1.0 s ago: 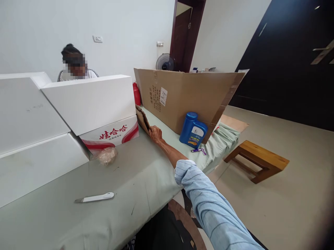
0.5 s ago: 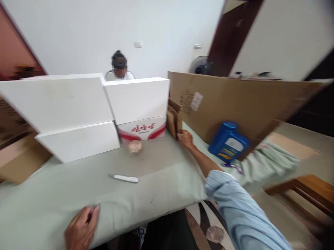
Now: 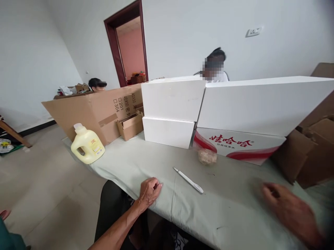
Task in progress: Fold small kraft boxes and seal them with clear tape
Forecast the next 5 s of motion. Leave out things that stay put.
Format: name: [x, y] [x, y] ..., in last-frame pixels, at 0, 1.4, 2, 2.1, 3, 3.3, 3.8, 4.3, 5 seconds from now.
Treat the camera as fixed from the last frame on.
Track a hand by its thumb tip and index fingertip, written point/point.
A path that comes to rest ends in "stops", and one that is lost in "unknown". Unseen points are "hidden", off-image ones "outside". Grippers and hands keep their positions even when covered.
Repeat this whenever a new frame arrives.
small kraft box: [131, 126] [133, 127] [127, 140] [128, 147] [165, 207] [170, 206] [165, 209] [165, 237] [165, 244]
white utility knife: [189, 181] [189, 181] [189, 181] [196, 182] outside stops
left hand: [159, 183]/[157, 189] [127, 130]/[125, 125] [116, 144]/[114, 147] [115, 149]/[112, 152] [140, 182]/[142, 172] [143, 223]/[146, 181] [138, 183]/[143, 177] [130, 234]/[148, 180] [141, 228]/[147, 194]
right hand: [260, 187]/[258, 190] [231, 194]/[231, 197] [198, 188]/[198, 191] [205, 190]/[205, 193] [202, 231]/[205, 233] [203, 218]/[207, 227] [216, 218]/[205, 211] [203, 209]/[203, 213] [189, 206]/[190, 216]

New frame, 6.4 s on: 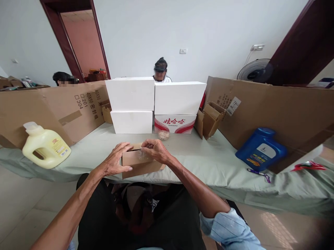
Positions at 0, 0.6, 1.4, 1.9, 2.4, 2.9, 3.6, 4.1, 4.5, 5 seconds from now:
strip of clear tape: [142, 152] [144, 152] [144, 151] [147, 156] [179, 142] [177, 143] [162, 135] [160, 136] hidden hidden
left hand: [130, 166]/[133, 147] [130, 166]/[134, 147] [132, 161]/[135, 149] [130, 162]/[133, 149] [129, 163]/[129, 151] [126, 164]/[128, 152] [127, 163]/[131, 149] [127, 162]/[132, 148] [128, 163]/[127, 146] [120, 156]/[124, 154]
right hand: [141, 149]/[143, 150] [142, 146]/[142, 149] [144, 148]/[145, 152] [148, 155]/[148, 158] [182, 139]/[181, 142] [179, 140]/[179, 142] [164, 134]/[163, 134] [163, 135]/[162, 136] [161, 134]/[161, 131] [160, 160]/[161, 162]

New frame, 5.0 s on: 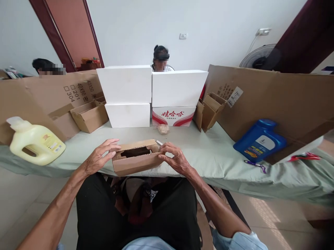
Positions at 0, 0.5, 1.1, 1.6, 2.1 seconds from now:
left hand: [115, 151]/[120, 149] [115, 146]/[121, 146] [109, 157]/[126, 148] [114, 154]/[114, 146] [114, 144]/[104, 142]
right hand: [158, 155]/[159, 157] [148, 170]/[143, 165] [146, 168]/[155, 165] [155, 160]/[161, 155] unknown

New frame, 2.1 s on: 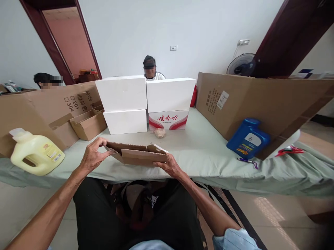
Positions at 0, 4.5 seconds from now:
small kraft box: [137, 154] [193, 119]
small kraft box: [89, 124] [96, 140]
left hand: [113, 148]/[104, 147] [84, 146]/[86, 148]

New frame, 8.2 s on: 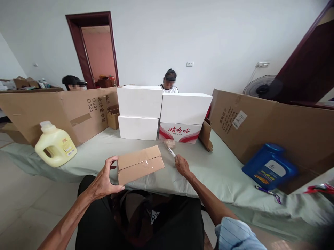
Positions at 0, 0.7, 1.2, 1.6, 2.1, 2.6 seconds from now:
white utility knife: [172, 153] [154, 168] [155, 166] [153, 164] [176, 156] [172, 167]
left hand: [122, 184]/[117, 158] [124, 185]/[121, 167] [124, 186]/[122, 166] [124, 185]/[122, 166] [123, 185]/[121, 167] [124, 183]/[120, 165]
right hand: [176, 157]/[174, 161] [161, 169]/[159, 170] [163, 167]/[160, 167] [160, 163]/[163, 167] [182, 156]/[181, 159] [175, 166]/[174, 165]

